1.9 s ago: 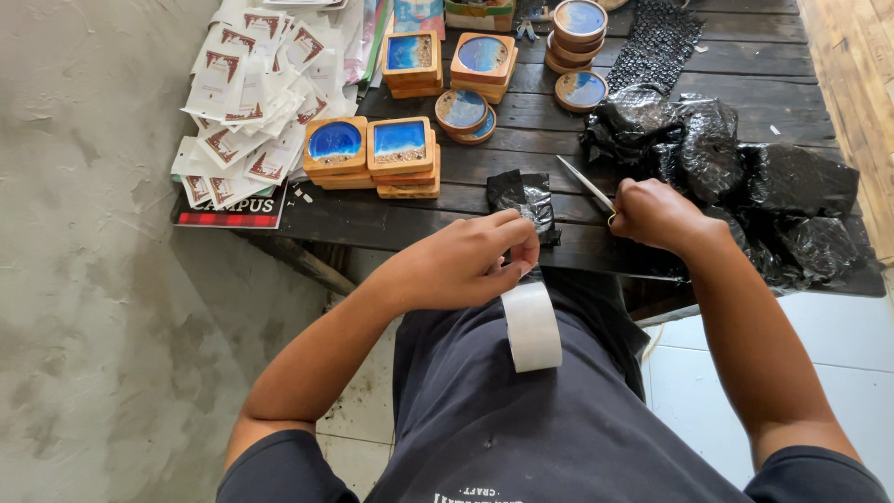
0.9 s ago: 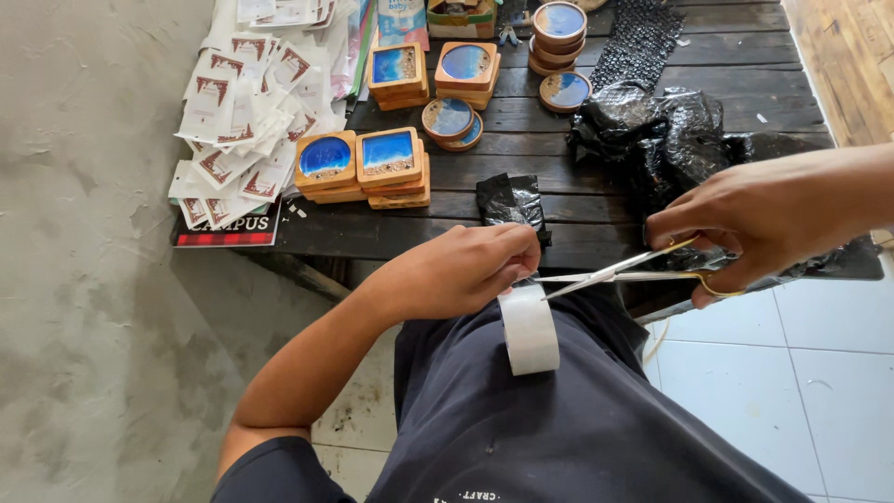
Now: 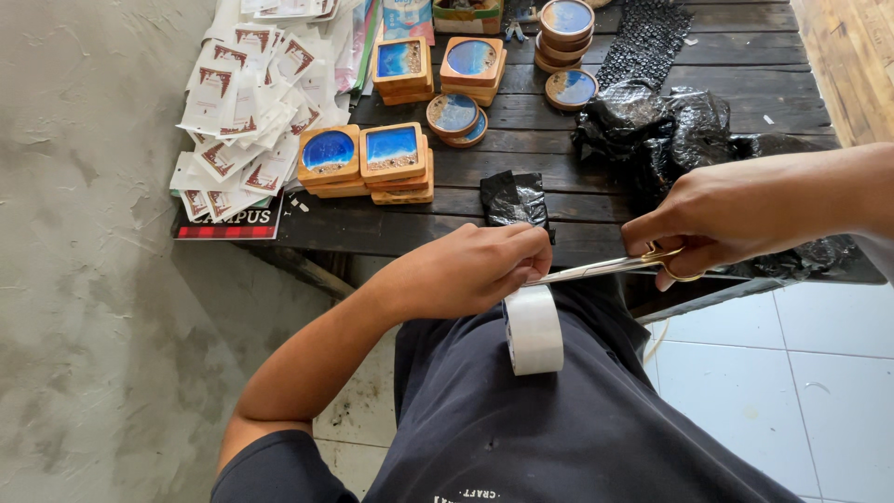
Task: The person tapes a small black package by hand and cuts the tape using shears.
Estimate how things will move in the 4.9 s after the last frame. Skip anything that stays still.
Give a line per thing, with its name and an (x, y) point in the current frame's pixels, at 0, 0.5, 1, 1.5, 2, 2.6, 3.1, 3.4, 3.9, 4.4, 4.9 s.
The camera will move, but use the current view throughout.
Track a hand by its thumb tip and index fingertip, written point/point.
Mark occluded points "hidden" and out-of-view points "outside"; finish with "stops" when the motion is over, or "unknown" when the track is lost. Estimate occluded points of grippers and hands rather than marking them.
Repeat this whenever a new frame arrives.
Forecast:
gold-handled steel scissors: (603, 267) (586, 275) (607, 268) (599, 175) (579, 182) stops
roll of clear tape: (534, 330) (528, 334) (523, 344) (521, 349) (516, 347) (507, 266) (521, 118) (526, 129) stops
cut strip of clear tape: hidden hidden hidden hidden hidden hidden (444, 224) (449, 222) (496, 199) hidden hidden
left hand: (529, 270)/(531, 275) (529, 268)/(531, 269) (547, 296)/(534, 250) (532, 295)/(532, 256) (519, 320)/(510, 256) (445, 245)/(403, 217) (452, 217)/(440, 197) (460, 214)/(454, 192) (477, 206)/(476, 180) (502, 190)/(478, 191) (480, 182)/(464, 180)
right hand: (663, 291)/(660, 269) (661, 302)/(663, 265) (694, 287)/(660, 247) (616, 209)/(614, 170) (596, 207)/(603, 198) (527, 318)/(506, 224) (515, 146)/(513, 82) (496, 138)/(492, 126) (506, 183)/(503, 178) (558, 160)/(557, 158) (557, 177)/(538, 182)

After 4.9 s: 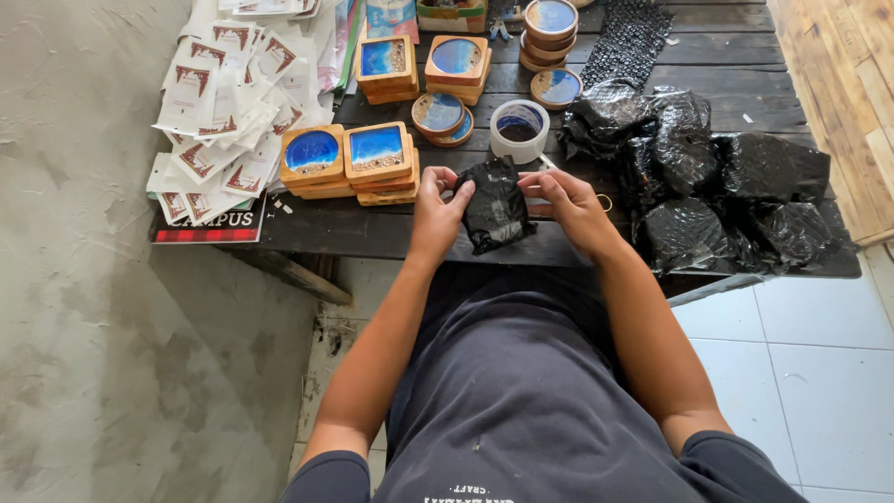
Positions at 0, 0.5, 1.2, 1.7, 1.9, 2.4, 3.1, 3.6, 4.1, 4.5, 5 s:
small black wrapped package: (494, 204) (507, 290) (517, 301) (517, 308) stops
cut strip of clear tape: hidden hidden (640, 293) (644, 294) (643, 299) (646, 304) (644, 304) (660, 299) (651, 311) (639, 325) (658, 329)
left hand: (468, 182)/(452, 180) (505, 267)/(504, 255) (509, 273)/(509, 260) (510, 279)/(517, 270) (509, 291)/(517, 285) (511, 285)/(516, 268) (498, 283)/(498, 276) (511, 293)/(508, 270) (507, 291)/(506, 285) (500, 275)/(494, 293) (510, 295)/(507, 272)
right hand: (544, 178)/(526, 182) (578, 261)/(526, 258) (628, 294)/(540, 282) (631, 295)/(540, 283) (627, 299)/(537, 293) (625, 303)/(535, 291) (621, 301)/(528, 283) (642, 295)/(531, 288) (630, 309)/(524, 292) (619, 322)/(525, 306) (640, 330)/(533, 312)

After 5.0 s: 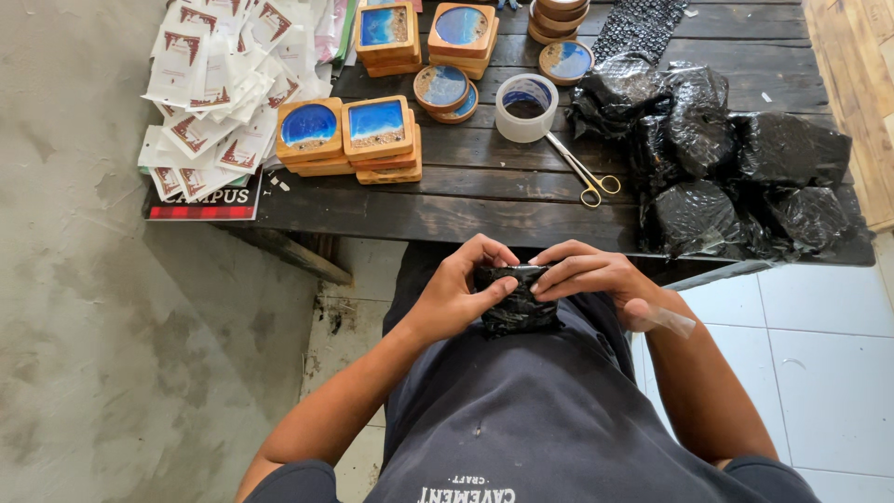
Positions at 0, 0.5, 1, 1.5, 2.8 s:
cut strip of clear tape: (669, 321) (545, 267) (518, 272) hidden hidden
right hand: (651, 322)/(538, 300) (562, 268)/(556, 257) (536, 270)/(534, 261) (539, 286)/(536, 282) (548, 289)/(549, 287)

